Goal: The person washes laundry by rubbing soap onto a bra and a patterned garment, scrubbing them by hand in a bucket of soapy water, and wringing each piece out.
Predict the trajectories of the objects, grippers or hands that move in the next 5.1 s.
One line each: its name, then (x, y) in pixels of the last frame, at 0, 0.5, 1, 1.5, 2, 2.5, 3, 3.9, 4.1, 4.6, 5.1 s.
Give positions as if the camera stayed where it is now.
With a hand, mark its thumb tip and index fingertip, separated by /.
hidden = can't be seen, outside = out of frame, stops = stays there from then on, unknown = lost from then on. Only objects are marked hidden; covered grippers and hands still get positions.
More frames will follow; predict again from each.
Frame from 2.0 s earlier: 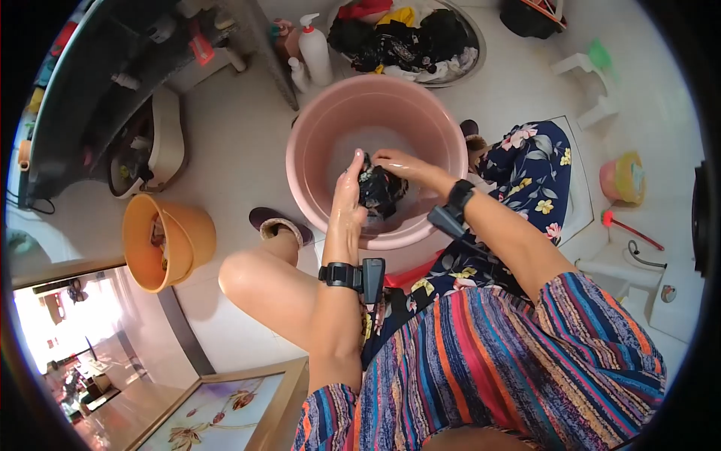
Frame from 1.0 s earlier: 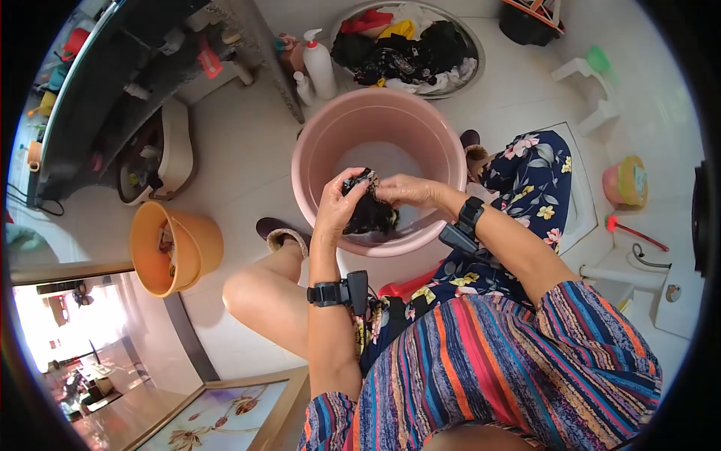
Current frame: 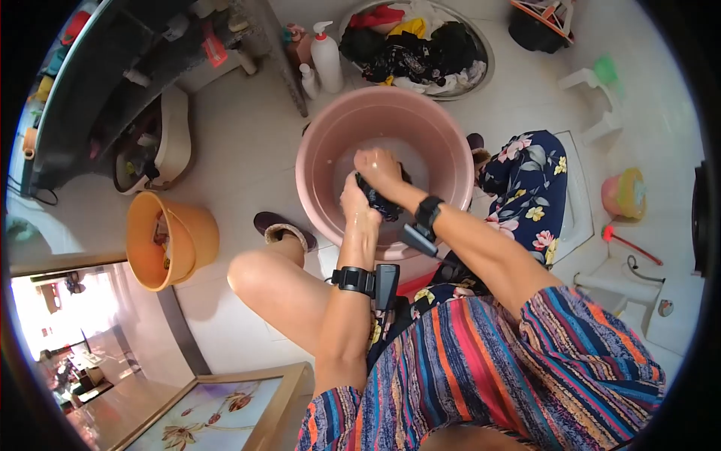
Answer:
black floral garment: (383, 197) (376, 174) (375, 169) (346, 191) (354, 187) (373, 183) (373, 194) (377, 201) (379, 198) (350, 177) (380, 170)
left hand: (350, 170)/(362, 171) (347, 145)/(347, 146) (338, 157)/(334, 162) (319, 182)/(355, 181) (353, 185)/(358, 184) (352, 164)/(351, 161) (337, 169)/(360, 166) (355, 161)/(370, 169) (354, 173)/(369, 173) (344, 179)/(358, 178) (340, 173)/(322, 175)
right hand: (356, 157)/(361, 169) (384, 145)/(386, 150) (388, 147)/(388, 147) (337, 196)/(348, 189) (357, 195)/(362, 201) (378, 162)/(371, 166) (359, 164)/(355, 163) (365, 178)/(361, 180) (372, 178)/(366, 173) (338, 205)/(345, 202) (396, 138)/(403, 138)

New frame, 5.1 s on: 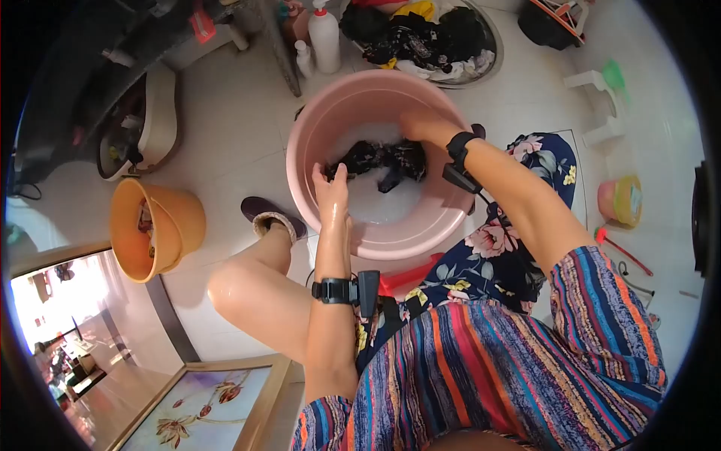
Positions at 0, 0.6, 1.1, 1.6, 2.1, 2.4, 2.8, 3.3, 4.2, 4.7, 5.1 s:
black floral garment: (383, 161) (389, 169) (381, 179) (395, 188) (349, 164) (361, 179) (373, 160) (387, 161) (400, 176) (391, 158) (385, 175)
left hand: (340, 164)/(320, 164) (332, 157)/(334, 155) (308, 155)/(315, 151) (322, 158)/(327, 155) (319, 170)/(341, 177) (325, 164)/(351, 161) (346, 162)/(359, 149) (364, 170)/(379, 164) (376, 191)/(399, 188) (375, 171)/(395, 165) (400, 205)/(358, 165)
right hand: (401, 127)/(408, 126) (388, 174)/(390, 172) (393, 146)/(385, 142) (387, 178)/(388, 174) (364, 153)/(353, 145) (377, 187)/(351, 175) (389, 121)/(382, 127) (373, 112)/(362, 130) (400, 130)/(380, 143) (368, 122)/(368, 124) (366, 162)/(375, 158)

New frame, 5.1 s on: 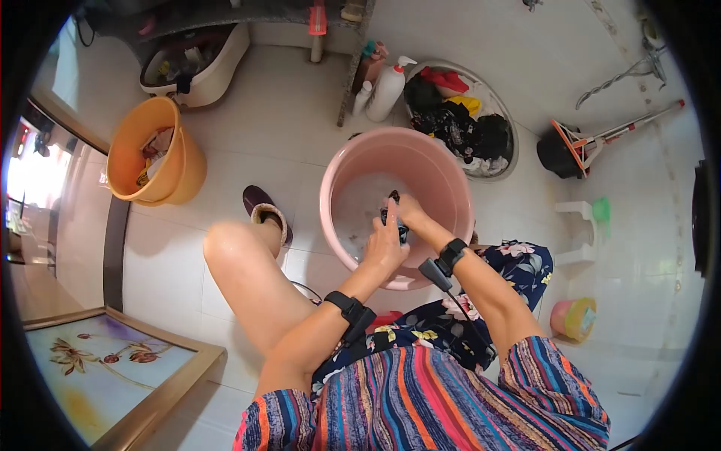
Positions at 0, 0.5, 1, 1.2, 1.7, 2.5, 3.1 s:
black floral garment: (395, 219) (395, 215) (416, 192) (432, 202) (431, 224) (437, 190) (505, 122)
left hand: (403, 244)/(385, 198) (384, 199)/(407, 201) (395, 170)/(404, 164) (418, 174)/(436, 184) (442, 229)/(440, 227) (443, 219)/(428, 192) (375, 185)/(368, 177)
right hand: (385, 202)/(390, 203) (402, 172)/(373, 178) (443, 159)/(426, 158) (428, 148)/(423, 158) (389, 200)/(402, 209) (443, 191)/(433, 194) (497, 147)/(493, 147)

